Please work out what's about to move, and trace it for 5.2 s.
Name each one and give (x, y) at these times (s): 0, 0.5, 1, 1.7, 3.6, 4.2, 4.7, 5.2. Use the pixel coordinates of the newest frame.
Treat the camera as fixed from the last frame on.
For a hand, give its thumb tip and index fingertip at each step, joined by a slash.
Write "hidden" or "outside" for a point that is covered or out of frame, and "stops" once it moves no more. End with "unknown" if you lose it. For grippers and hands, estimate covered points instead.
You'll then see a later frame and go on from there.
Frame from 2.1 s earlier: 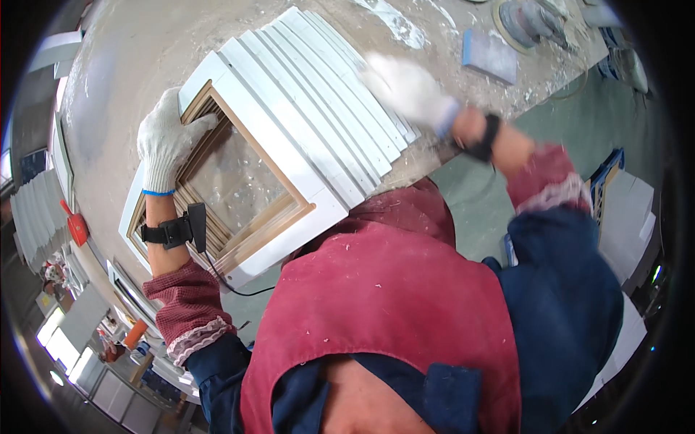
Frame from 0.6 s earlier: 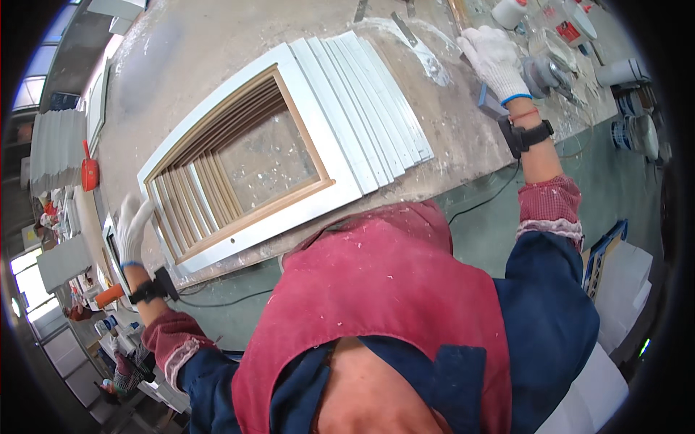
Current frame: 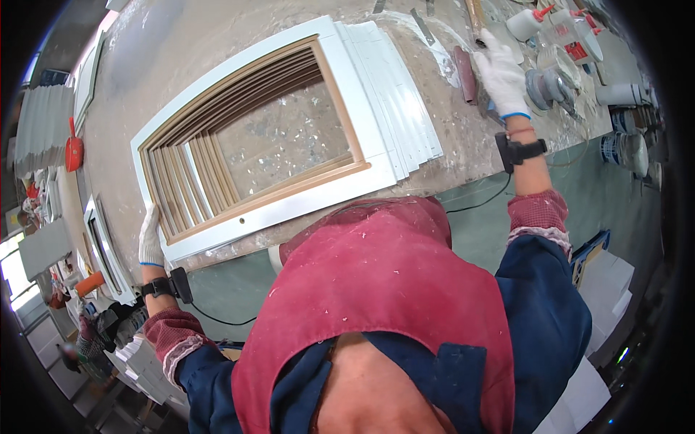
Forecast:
white wooden door frame: (255, 141) (288, 127) (325, 115) (313, 167) (422, 100) (432, 98) (380, 116) (447, 60)
stack of white wooden frames: (282, 139) (297, 133) (326, 123) (308, 126) stops
left hand: (152, 207)/(160, 204) (171, 196)/(182, 190) (214, 181)/(222, 175) (241, 221)/(237, 215) (345, 273)/(298, 135) (332, 281)/(319, 157) (222, 249)/(266, 159) (294, 309)/(352, 193)
right hand: (471, 54)/(476, 37) (431, 79)/(414, 72) (474, 76)/(452, 69) (465, 172)/(482, 120) (500, 147)/(502, 132) (502, 150)/(503, 134) (486, 135)/(484, 122) (503, 122)/(513, 115)

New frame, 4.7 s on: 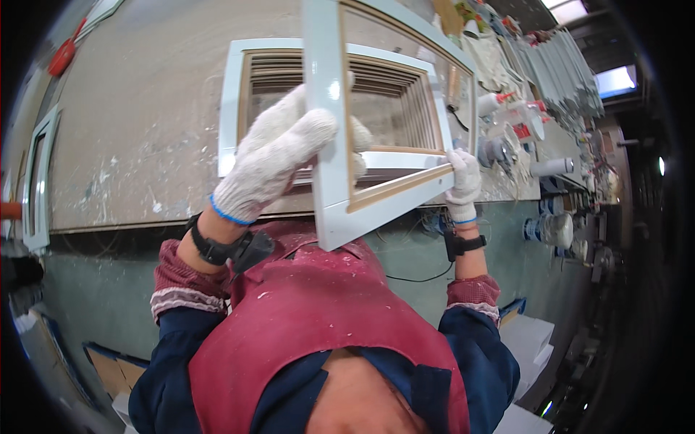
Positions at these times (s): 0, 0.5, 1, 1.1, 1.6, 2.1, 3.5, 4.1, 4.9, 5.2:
white wooden door frame: (396, 114) (451, 92) (595, 156) (607, 177) (461, 81) (368, 57) (337, 108) (310, 159) (356, 89) (341, 97)
left hand: (325, 106)/(345, 89) (411, 137)/(426, 109) (373, 199)/(384, 153) (369, 182)/(374, 133) (368, 173)/(374, 106) (404, 151)/(391, 108) (231, 78)/(258, 79) (232, 206)/(226, 169) (328, 167)/(328, 140) (341, 188)/(329, 157)
right hand: (443, 168)/(448, 152) (458, 161)/(469, 151) (516, 159)/(518, 156) (527, 159)/(529, 154) (495, 135)/(484, 126) (471, 112)/(444, 96) (451, 123)/(435, 119) (409, 112)/(360, 129) (434, 138)/(437, 124) (435, 144)/(435, 126)

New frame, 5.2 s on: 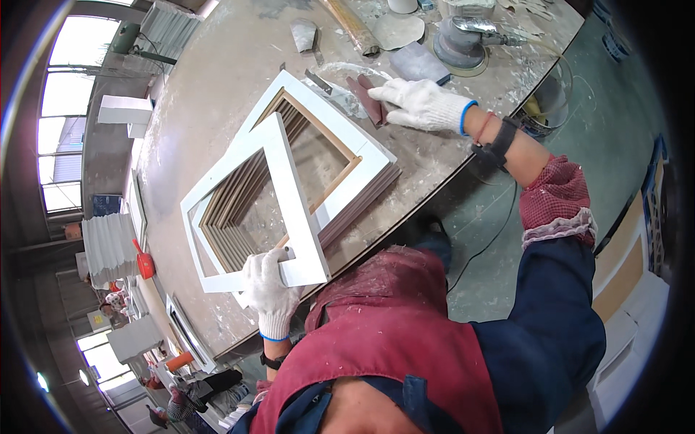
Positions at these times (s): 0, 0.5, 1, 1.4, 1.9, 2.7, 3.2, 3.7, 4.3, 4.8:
white wooden door frame: (248, 212) (253, 206) (248, 207) (229, 226) (199, 239) (159, 286) (152, 300) (170, 283) (191, 271) (200, 269)
metal scraper blade: (318, 81) (318, 81) hidden hidden hidden hidden hidden (115, 196) (134, 203) hidden
left hand: (311, 266)/(281, 255) (321, 255)/(291, 242) (304, 259)/(281, 246) (268, 278)/(246, 269) (225, 289)/(213, 283) (189, 317)/(183, 313) (190, 341)/(184, 334) (202, 310)/(191, 307) (234, 304)/(208, 295) (243, 301)/(215, 291)
right hand: (389, 115)/(373, 95) (325, 75)/(321, 74) (319, 83)/(308, 80) (358, 99)/(340, 86) (424, 176)/(407, 138) (468, 156)/(447, 132) (432, 71)/(438, 70) (126, 198)/(109, 183) (144, 197)/(129, 196) (212, 289)/(178, 293)

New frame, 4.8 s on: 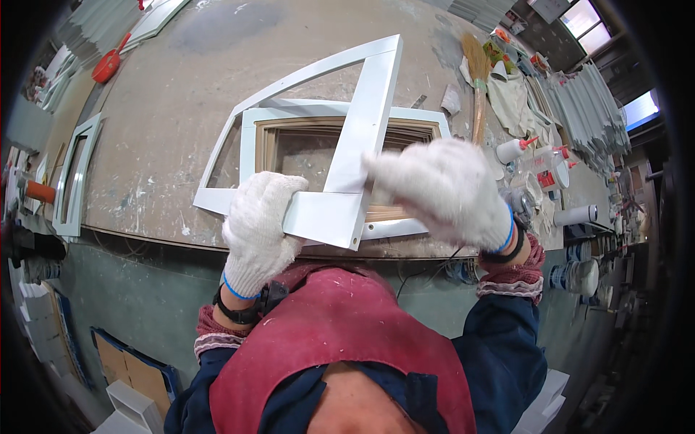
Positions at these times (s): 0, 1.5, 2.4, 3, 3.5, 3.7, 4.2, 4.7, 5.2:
white wooden door frame: (304, 146) (305, 153) (292, 112) (294, 105) (289, 123) (284, 122) (291, 125) (289, 133) (261, 98)
metal scraper blade: hidden (391, 61) (360, 10) (372, 9) (379, 9) (384, 17) (369, 2) hidden hidden
left hand: (302, 219)/(302, 183) (311, 221)/(306, 194) (278, 178)/(265, 169) (280, 187)/(261, 166) (268, 204)/(254, 182) (266, 206)/(247, 185) (269, 213)/(250, 188) (272, 195)/(257, 168) (215, 148)/(163, 128)
right hand: (397, 198)/(367, 160) (405, 73)/(404, 66) (365, 33)/(364, 16) (332, 234)/(306, 224) (377, 19)/(373, 14) (387, 34)/(387, 14) (372, 20)/(365, 7) (362, 77)/(358, 33) (371, 57)/(372, 23)

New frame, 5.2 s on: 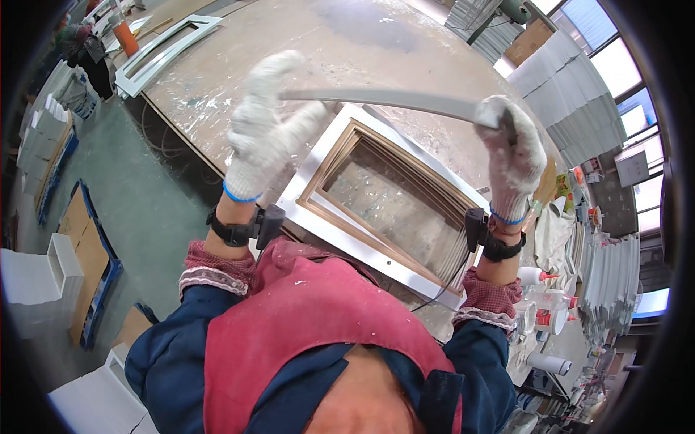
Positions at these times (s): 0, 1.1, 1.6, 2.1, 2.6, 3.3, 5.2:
white wooden door frame: (386, 100) (407, 99) (395, 92) (390, 89) (393, 88) (395, 98) (485, 173)
metal scraper blade: hidden hidden (519, 126) (486, 86) (503, 101) (523, 121) hidden
left hand: (321, 110)/(294, 63) (315, 93)/(320, 78) (321, 97)/(322, 84) (325, 93)/(324, 84) (323, 99)/(323, 84) (327, 106)/(333, 87) (426, 172)/(453, 157)
right hand: (480, 127)/(497, 103) (515, 138)/(519, 132) (507, 128)/(507, 128) (479, 96)/(489, 86) (317, 103)/(310, 76) (521, 124)/(525, 127) (534, 198)/(542, 193)

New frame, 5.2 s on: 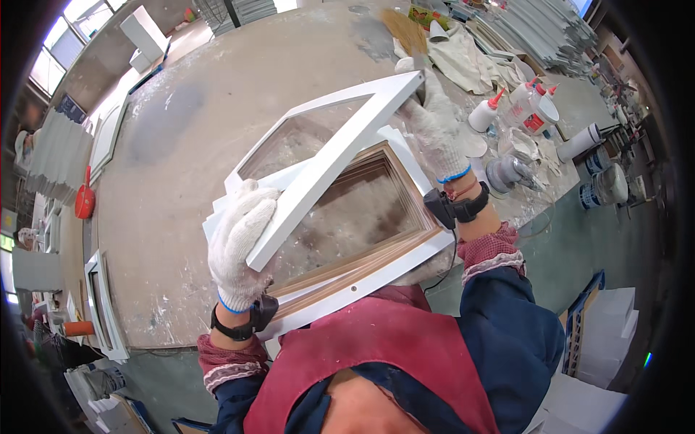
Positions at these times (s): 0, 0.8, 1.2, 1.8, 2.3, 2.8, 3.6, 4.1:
white wooden door frame: (320, 152) (287, 128) (287, 129) (282, 164) (289, 168) (262, 180) (286, 93) (266, 122)
metal scraper blade: hidden (354, 76) (371, 73) (394, 71) (361, 114) (321, 170) (412, 24) (529, 58)
left hand: (278, 229)/(271, 203) (250, 195)/(235, 175) (250, 196)/(236, 173) (273, 204)/(267, 181) (283, 222)/(281, 186) (284, 215)/(282, 179) (236, 203)/(215, 181) (182, 200)/(155, 194)
right hand: (394, 90)/(399, 69) (354, 102)/(357, 74) (283, 222)/(263, 200) (402, 89)/(399, 59) (321, 250)/(277, 221) (332, 169)/(299, 150) (377, 45)/(388, 35) (470, 71)/(471, 58)

